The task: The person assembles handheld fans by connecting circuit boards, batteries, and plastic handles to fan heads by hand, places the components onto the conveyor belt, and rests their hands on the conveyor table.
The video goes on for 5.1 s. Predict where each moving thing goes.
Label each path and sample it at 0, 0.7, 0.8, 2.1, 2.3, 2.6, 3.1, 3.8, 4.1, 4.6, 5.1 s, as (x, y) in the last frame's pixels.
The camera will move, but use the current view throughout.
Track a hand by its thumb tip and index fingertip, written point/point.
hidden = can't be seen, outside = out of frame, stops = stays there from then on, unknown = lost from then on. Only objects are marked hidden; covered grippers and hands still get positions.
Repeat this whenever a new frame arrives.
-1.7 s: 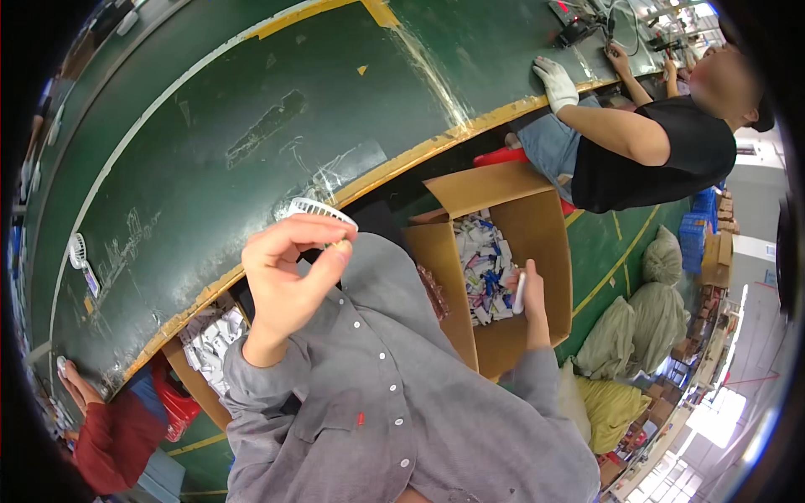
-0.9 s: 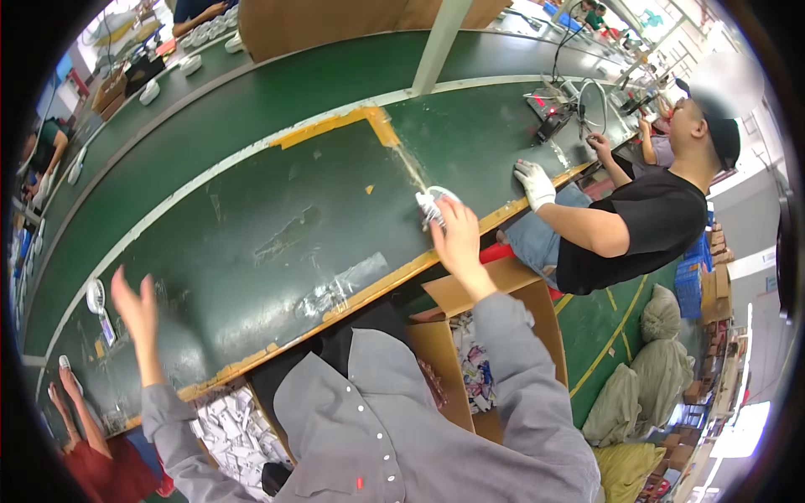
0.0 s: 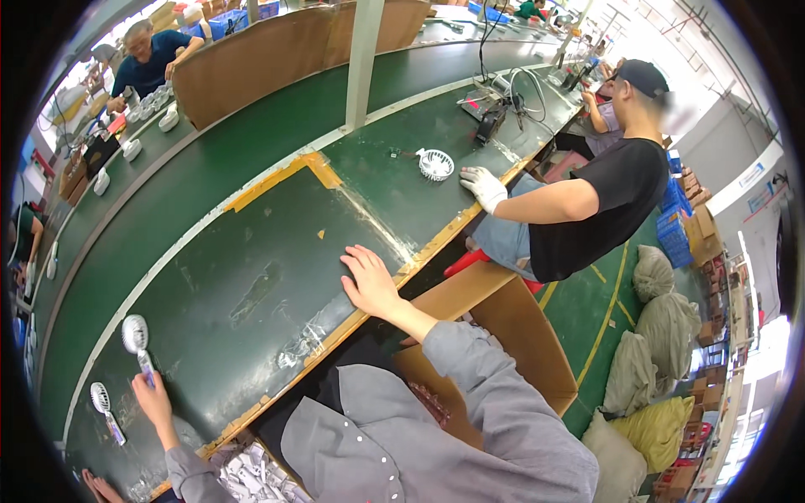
white fan head with circuit board: (435, 165) (428, 166) (429, 168) (424, 183) (424, 183) (424, 183) hidden hidden hidden hidden hidden
white fan head with circuit board: (135, 333) (171, 319) (170, 320) (316, 328) (311, 365) (343, 414) (316, 439) (402, 376) (321, 420) (344, 373) (325, 396)
white fan handle with battery: (147, 368) (200, 351) (200, 351) (343, 292) (342, 324) (364, 362) (418, 410) (406, 421) (413, 419) (493, 395) hidden
left hand: (152, 376)/(145, 379) (184, 357)/(180, 336) (185, 358)/(182, 336) (341, 319)/(321, 300) (345, 339)/(324, 328) (357, 384)/(355, 367) (348, 419)/(369, 413) (383, 416)/(379, 401) (380, 408)/(378, 402) (328, 379)/(323, 371) (249, 356)/(244, 344)
right hand: (346, 278)/(345, 257) (444, 169)/(439, 168) (446, 171)/(440, 169) (355, 305)/(337, 259) (354, 330)/(340, 311) (355, 349)/(363, 349) (379, 404)/(392, 409) (382, 403)/(392, 413) (381, 398)/(393, 413) (486, 369)/(491, 364) (356, 393)/(332, 365)

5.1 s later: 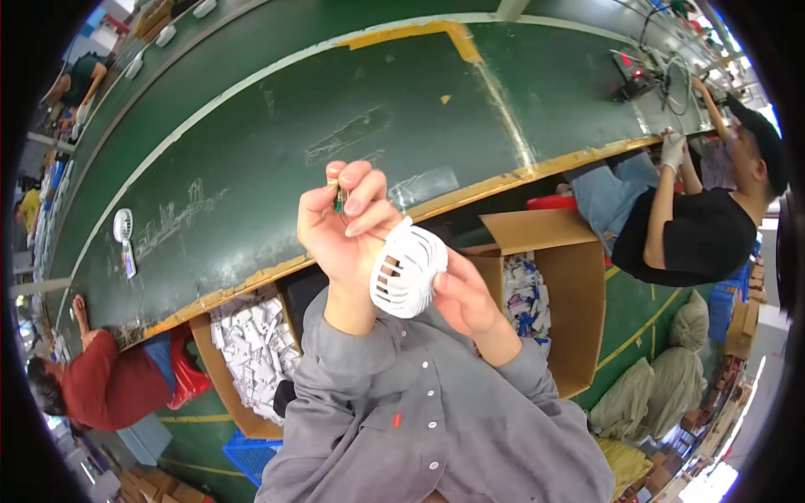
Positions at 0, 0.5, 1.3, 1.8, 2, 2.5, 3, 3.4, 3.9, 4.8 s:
white fan head with circuit board: (409, 269) (476, 219) (551, 80) (557, 80) (557, 80) (557, 80) (557, 80) (557, 80) (557, 80) hidden
white fan head with circuit board: (122, 225) (122, 225) (121, 229) (165, 217) (255, 173) (360, 193) (397, 262) (459, 275) (476, 280) (506, 288)
white fan handle with battery: (128, 259) (128, 259) (128, 270) (195, 211) (300, 157) (403, 171) (493, 272) (504, 299) (510, 308) (545, 329)
left hand: (330, 189)/(331, 172) (419, 169)/(431, 148) (163, 214)/(151, 209) (200, 218)/(193, 208) (275, 190)/(279, 157) (393, 184)/(401, 158) (435, 261)/(454, 236) (472, 280)/(499, 250) (474, 274)/(489, 264) (443, 244)/(452, 239)
right hand: (436, 279)/(416, 238) (522, 216)/(497, 216) (559, 113)/(565, 108) (415, 168)/(427, 140) (412, 170)/(424, 141) (408, 181)/(406, 158) (480, 236)/(479, 262) (490, 264)/(479, 278) (488, 270)/(478, 283) (522, 283)/(522, 307)

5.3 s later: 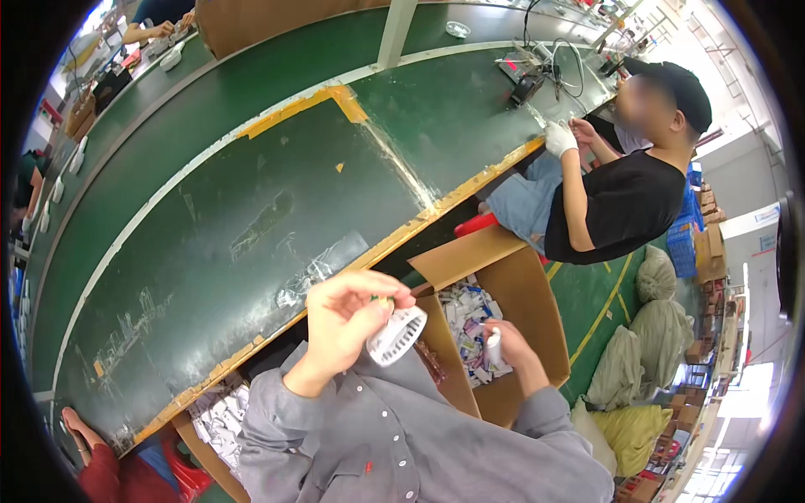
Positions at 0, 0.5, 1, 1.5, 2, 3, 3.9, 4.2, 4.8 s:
white fan head with circuit board: (396, 336) (437, 242) (456, 168) (459, 132) (481, 104) stops
left hand: (390, 306)/(398, 293) (388, 198)/(399, 180) (275, 184)/(269, 163) (201, 204)/(183, 195) (198, 210)/(182, 200) (199, 207)/(185, 197) (202, 205)/(186, 194) (201, 205)/(186, 195) (196, 206)/(181, 195)
right hand: (487, 327)/(485, 336) (418, 281)/(441, 236) (467, 176)/(453, 171) (456, 138)/(464, 133) (400, 147)/(417, 122) (377, 168)/(385, 155) (386, 162)/(389, 155) (412, 175)/(412, 171) (379, 162)/(379, 152)

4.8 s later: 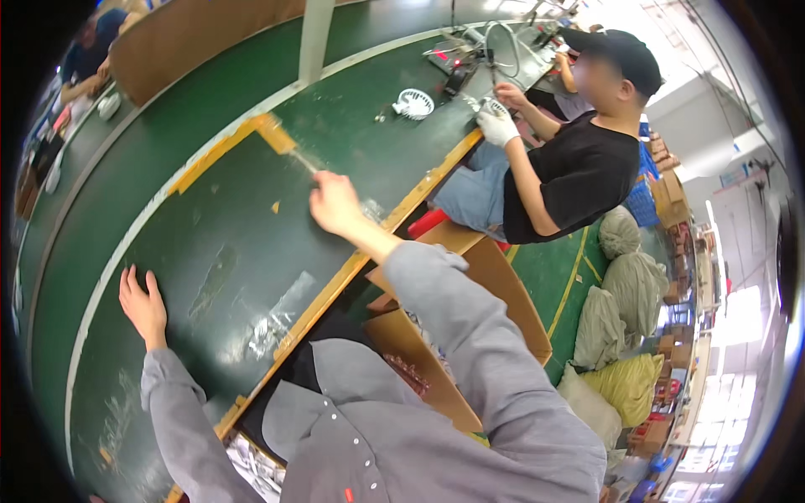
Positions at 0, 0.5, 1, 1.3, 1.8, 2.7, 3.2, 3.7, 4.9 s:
right hand: (320, 191)/(318, 179) (256, 141)/(259, 127) (312, 172)/(312, 164) (382, 230)/(385, 223) (332, 179)/(328, 167) (328, 176)/(339, 164) (329, 174)/(339, 163) (331, 177)/(342, 167) (330, 169)/(340, 160)

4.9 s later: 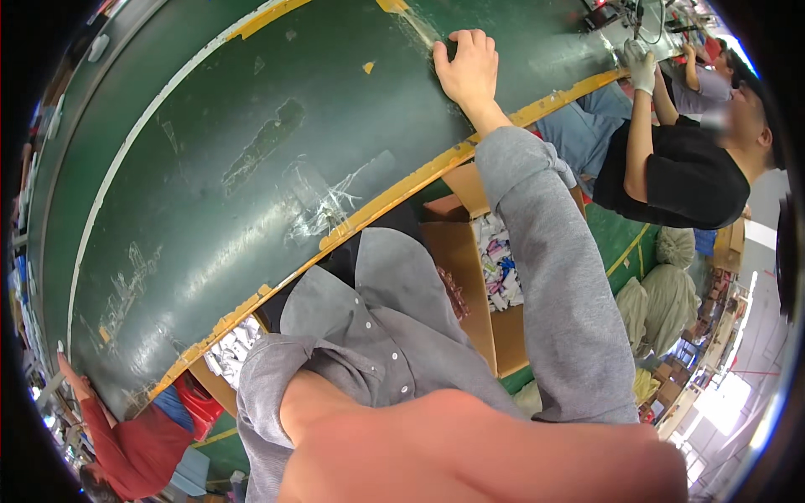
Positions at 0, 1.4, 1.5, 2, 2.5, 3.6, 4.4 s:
white fan head with circuit board: hidden hidden hidden (58, 397) (58, 397) (237, 454) hidden
white fan handle with battery: hidden hidden hidden (78, 418) (78, 418) (366, 486) (579, 381)
left hand: (612, 476)/(570, 466) (365, 479)/(379, 482) (359, 476)/(376, 480) outside (210, 116)/(209, 115) (243, 66)/(334, 30) (473, 261)/(495, 244)
right hand: (438, 44)/(452, 38) (432, 44)/(446, 36) (431, 46)/(445, 38) (439, 44)/(453, 38) (430, 46)/(445, 40) (366, 160)/(371, 126) (467, 248)/(458, 263)

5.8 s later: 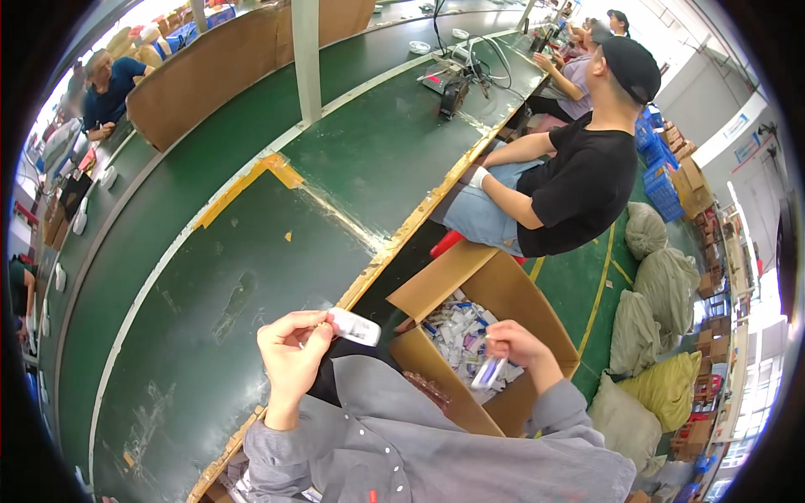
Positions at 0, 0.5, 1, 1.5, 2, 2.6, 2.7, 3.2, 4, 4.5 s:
white fan head with circuit board: (355, 327) (371, 330) (421, 331) (407, 269) (400, 251) (427, 246) (426, 232) (406, 165) (391, 135) (391, 135)
white handheld fan: hidden (158, 363) (158, 363) (158, 363) (153, 356) (150, 343) (143, 336) (185, 254) (315, 241) (337, 264)
left hand: (322, 323)/(323, 314) (327, 311)/(326, 298) (303, 283)/(308, 272) (322, 257)/(315, 243) (169, 329)/(137, 317) (151, 341)/(135, 338) (134, 335)/(128, 330) (139, 273)/(177, 236) (260, 234)/(316, 221) (341, 273)/(308, 242)
right hand: (488, 338)/(497, 347) (377, 360)/(376, 310) (364, 347)/(351, 324) (438, 276)/(414, 262) (445, 249)/(420, 237) (460, 240)/(433, 225) (462, 229)/(435, 213) (419, 160)/(420, 163) (371, 270)/(361, 252) (407, 255)/(378, 251)

